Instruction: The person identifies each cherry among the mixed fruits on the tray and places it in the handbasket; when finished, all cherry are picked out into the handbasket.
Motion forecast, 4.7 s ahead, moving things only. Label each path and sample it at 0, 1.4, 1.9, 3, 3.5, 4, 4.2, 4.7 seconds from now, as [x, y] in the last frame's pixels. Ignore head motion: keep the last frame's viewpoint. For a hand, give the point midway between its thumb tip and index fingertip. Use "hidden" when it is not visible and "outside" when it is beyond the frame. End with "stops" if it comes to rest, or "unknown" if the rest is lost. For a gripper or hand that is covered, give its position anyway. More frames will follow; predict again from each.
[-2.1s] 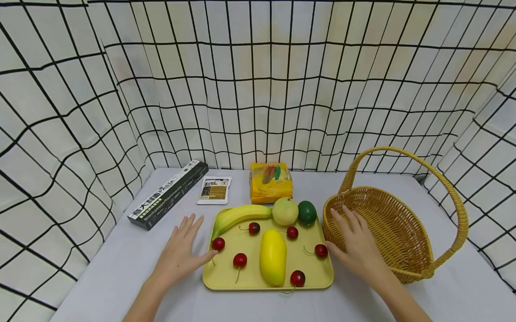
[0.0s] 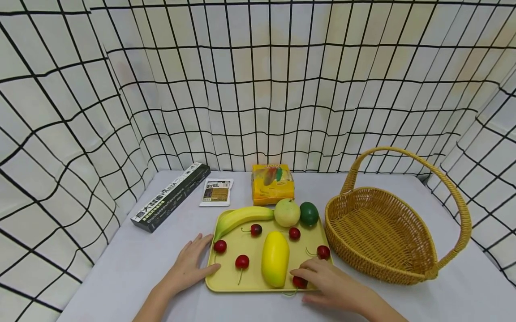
red cherry with dark patch: [300, 281] [300, 280] [298, 279] [310, 250] [326, 229] [342, 216] [345, 214] [351, 213]
right hand: [285, 284] [286, 279] [284, 278] [296, 252] [313, 231] [328, 217] [332, 214] [337, 212]

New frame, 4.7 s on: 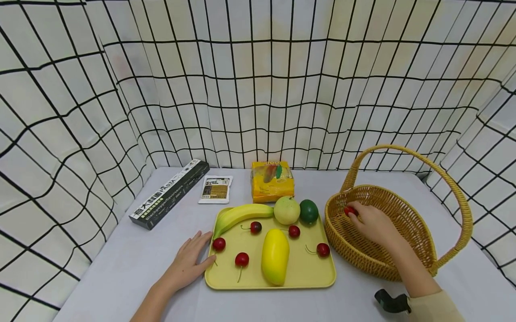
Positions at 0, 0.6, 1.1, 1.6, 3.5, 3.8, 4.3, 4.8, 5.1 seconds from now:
red cherry with dark patch: [351, 211] [348, 221] [345, 225] stops
right hand: [337, 210] [334, 222] [331, 227] [331, 227] [320, 216] [312, 229] [303, 244] [304, 252] [305, 255]

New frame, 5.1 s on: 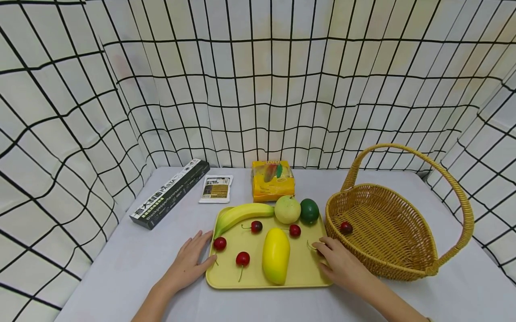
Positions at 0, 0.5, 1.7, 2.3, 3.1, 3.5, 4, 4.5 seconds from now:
red cherry: [320, 253] [319, 254] [316, 251] [311, 254] [313, 242] [321, 233] [338, 221] [348, 216]
right hand: [306, 254] [305, 255] [303, 252] [299, 254] [301, 244] [310, 235] [326, 221] [337, 217]

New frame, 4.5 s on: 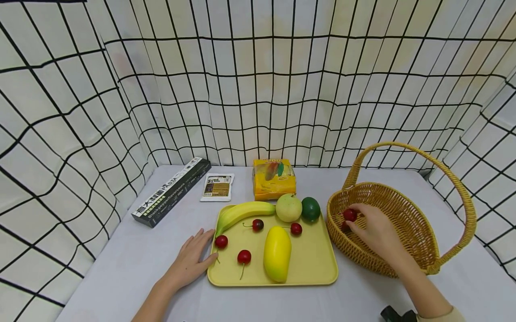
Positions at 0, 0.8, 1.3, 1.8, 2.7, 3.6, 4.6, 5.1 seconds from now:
red cherry: [350, 215] [359, 224] [357, 230] [354, 232] [354, 232] hidden hidden [355, 233]
right hand: [338, 215] [348, 224] [347, 230] [343, 234] [343, 231] [340, 218] [309, 218] [294, 225]

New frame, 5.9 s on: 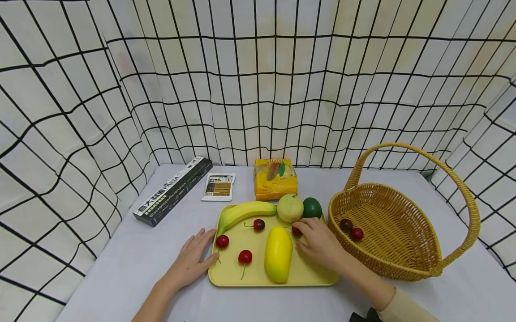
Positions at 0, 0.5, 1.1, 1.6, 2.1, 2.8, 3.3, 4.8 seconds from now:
red cherry: [297, 231] [297, 232] [298, 233] [297, 234] [298, 234] [301, 230] [311, 224] [352, 220]
right hand: [285, 233] [284, 234] [286, 233] [286, 234] [286, 235] [290, 231] [299, 225] [340, 221]

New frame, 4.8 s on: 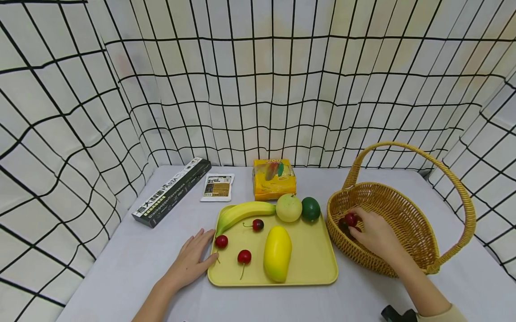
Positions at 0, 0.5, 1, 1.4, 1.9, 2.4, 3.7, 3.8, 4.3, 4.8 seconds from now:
right hand: [339, 220] [335, 225] [335, 228] [335, 230] [335, 231] [334, 230] [332, 212] [328, 212] [312, 213] [290, 219]

